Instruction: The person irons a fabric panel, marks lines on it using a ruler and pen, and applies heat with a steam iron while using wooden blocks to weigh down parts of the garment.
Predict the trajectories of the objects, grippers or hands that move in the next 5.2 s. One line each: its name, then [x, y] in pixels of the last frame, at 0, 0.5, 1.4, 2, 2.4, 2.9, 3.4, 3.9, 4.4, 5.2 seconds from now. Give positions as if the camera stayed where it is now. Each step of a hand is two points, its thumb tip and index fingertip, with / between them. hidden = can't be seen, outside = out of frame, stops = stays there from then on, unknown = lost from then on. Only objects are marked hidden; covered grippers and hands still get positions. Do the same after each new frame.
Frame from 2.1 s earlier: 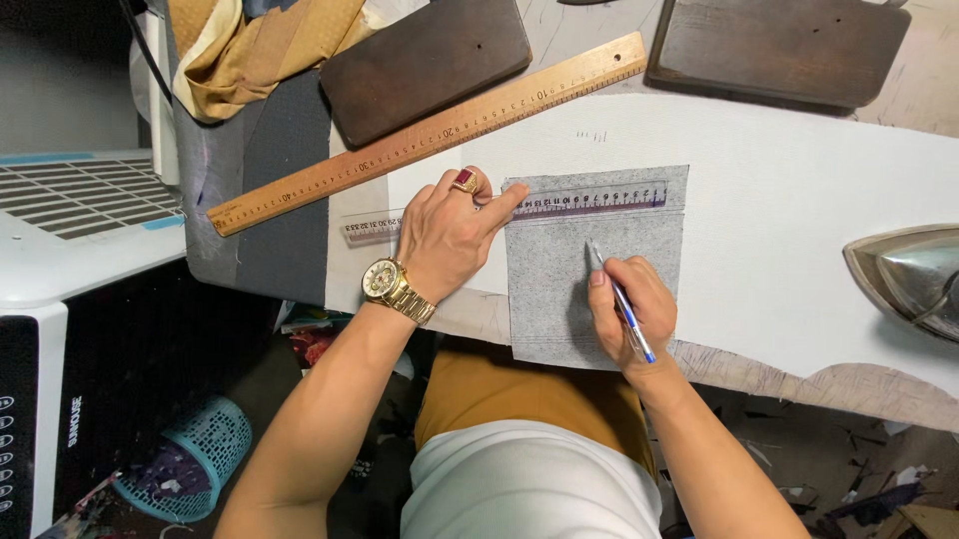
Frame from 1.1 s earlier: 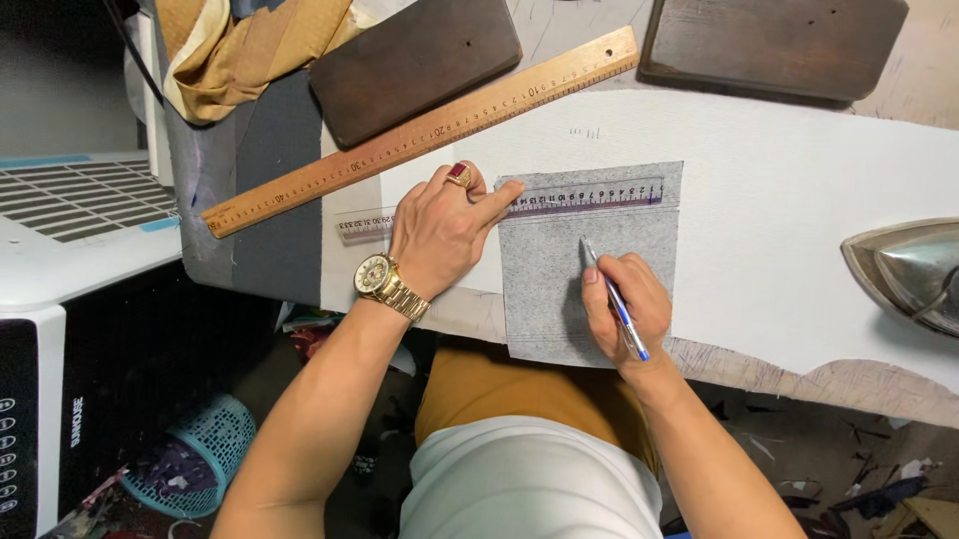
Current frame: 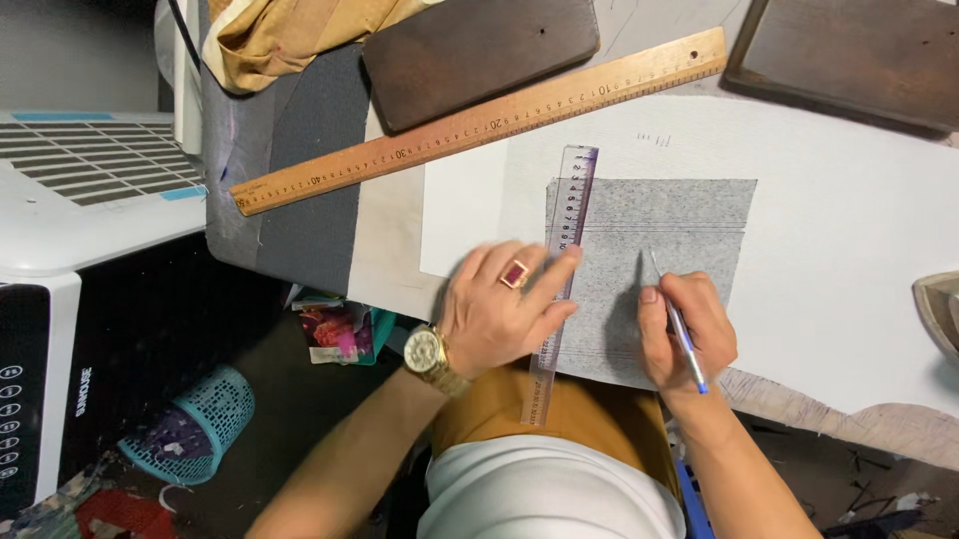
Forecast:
clear plastic ruler with purple edge: [557, 284] [545, 274] [546, 271] [544, 273] [546, 276] [547, 277] [524, 217] [538, 212] [550, 212] [552, 212]
blue ballpoint pen: [677, 322] [671, 291] [634, 267] [621, 250] [620, 249] [613, 313] [716, 332] [774, 313] [803, 294] [830, 280]
left hand: [573, 302]/[567, 241] [560, 293]/[555, 228] [560, 291]/[555, 227] [556, 289]/[555, 226] [558, 292]/[557, 228] [555, 293]/[558, 231] [546, 243]/[590, 217] [606, 272]/[595, 217] [612, 266]/[605, 216] [616, 266]/[607, 216]
right hand: [650, 286]/[654, 283] [633, 264]/[640, 257] [599, 244]/[597, 246] [579, 238]/[570, 239] [585, 235]/[576, 234] [576, 285]/[570, 281] [677, 303]/[683, 292] [732, 289]/[741, 281] [768, 270]/[762, 275] [795, 254]/[785, 265]

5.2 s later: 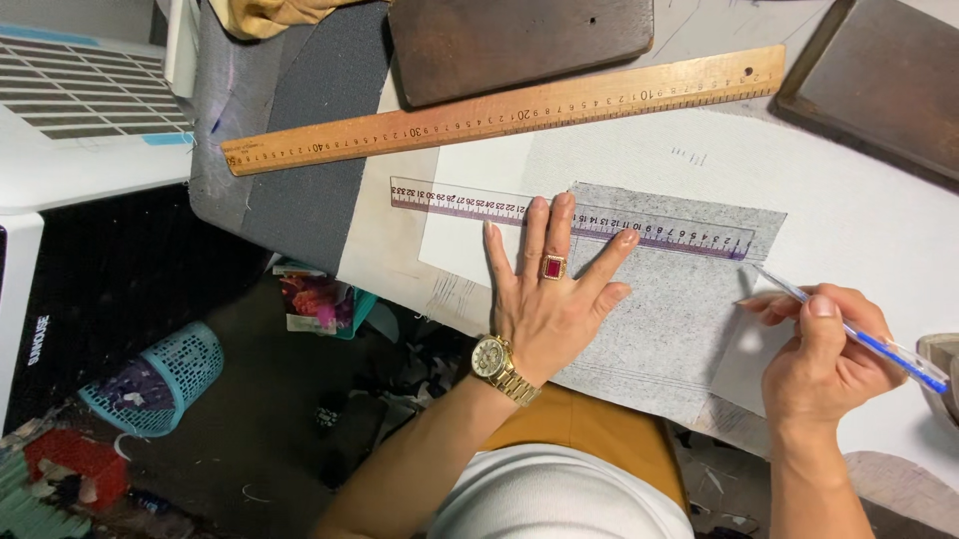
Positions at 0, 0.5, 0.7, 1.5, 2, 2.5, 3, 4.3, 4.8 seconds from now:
clear plastic ruler with purple edge: [572, 219] [565, 218] [566, 217] [717, 284] [723, 283] [722, 280] [723, 279] [720, 278] [719, 290]
blue ballpoint pen: [851, 329] [840, 308] [839, 307] [853, 309] [832, 298] [833, 295] [835, 295] [826, 302] [832, 293]
left hand: [631, 284]/[631, 232] [631, 278]/[636, 235] [634, 275]/[635, 234] [721, 294]/[737, 245] [721, 293]/[750, 242] stops
right hand: [819, 298]/[806, 307] [807, 276]/[785, 283] [806, 273]/[777, 288] [819, 275]/[800, 278] [796, 264]/[789, 267] [797, 261]/[789, 262] [802, 260]/[791, 262] [793, 269]/[775, 276] [802, 265]/[790, 268]

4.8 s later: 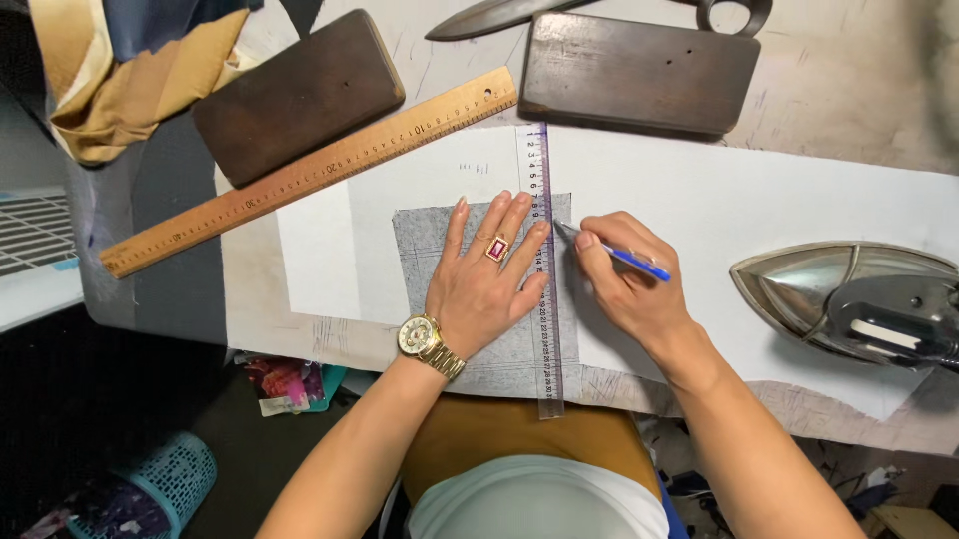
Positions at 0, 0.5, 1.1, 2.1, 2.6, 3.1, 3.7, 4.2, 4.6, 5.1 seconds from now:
clear plastic ruler with purple edge: [542, 271] [497, 283] [440, 306] [433, 327] [411, 360] [410, 345] [424, 349] [427, 336] stops
blue ballpoint pen: [613, 250] [786, 429] outside outside [548, 291] [559, 352] [532, 400] [522, 372] [508, 361] [488, 356]
grey fabric panel: [490, 298] [490, 298] [490, 298] [490, 298] [514, 272] [521, 257] stops
steam iron with black handle: [869, 305] [869, 305] [853, 295] [953, 232] [881, 215] stops
left hand: [546, 274]/[548, 223] [500, 281]/[524, 241] [448, 297]/[443, 261] [456, 311]/[437, 266] [426, 347]/[419, 303] [436, 373]/[422, 312] [449, 380]/[432, 316] [452, 370]/[435, 308] stops
right hand: [583, 233]/[577, 238] [737, 354]/[714, 343] [876, 338]/outside [927, 241]/[958, 215] [508, 283]/[517, 253] [531, 336]/[528, 301] [503, 372]/[501, 358] [492, 345]/[492, 336] [477, 340]/[476, 331] [462, 337]/[450, 330]

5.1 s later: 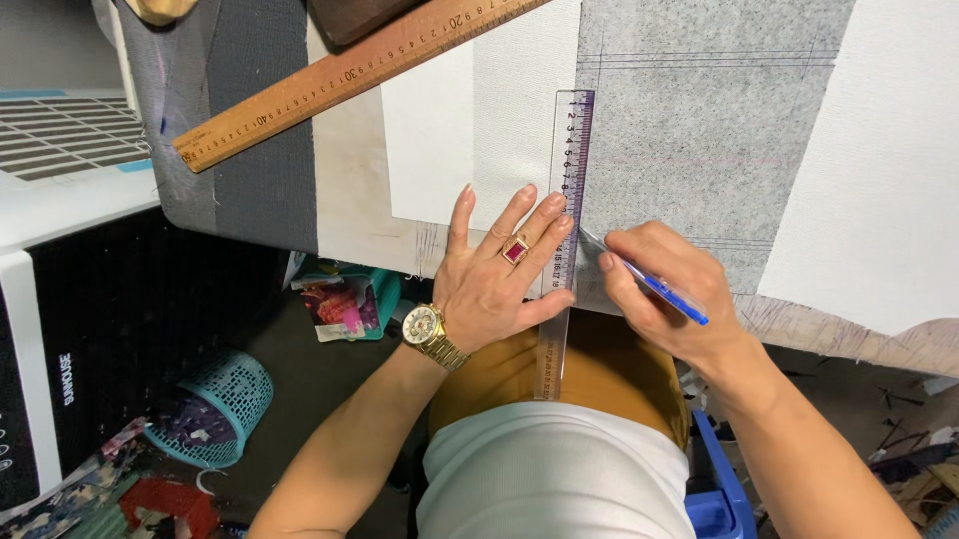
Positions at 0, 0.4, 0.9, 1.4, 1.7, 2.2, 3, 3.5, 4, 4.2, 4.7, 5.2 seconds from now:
clear plastic ruler with purple edge: [560, 247] [560, 245] [558, 252] [552, 265] [552, 265] [557, 271] [572, 234] [578, 237] [576, 234] [576, 234] [572, 229] [576, 227]
blue ballpoint pen: [644, 277] [632, 281] [632, 344] [480, 449] [470, 445] [726, 268] [788, 291] [849, 316] [858, 306] [862, 304] [850, 286] [848, 283]
left hand: [578, 294]/[571, 218] [577, 290]/[571, 216] [574, 290]/[571, 218] outside outside [579, 296]/[553, 228] [633, 296]/[634, 242] [634, 288]/[631, 238] [631, 287]/[627, 237] [629, 287]/[628, 236] [628, 277]/[634, 235] [632, 278]/[636, 233]
right hand: [608, 254]/[595, 245] [599, 262]/[586, 249] [595, 323]/[585, 309] [432, 496]/[436, 478] [434, 492]/[426, 459] [671, 243]/[691, 223] [750, 261]/[755, 252] [821, 276]/[830, 267] [828, 268]/[810, 277] [830, 266]/[811, 274] [804, 248]/[784, 269] [810, 240]/[787, 264]

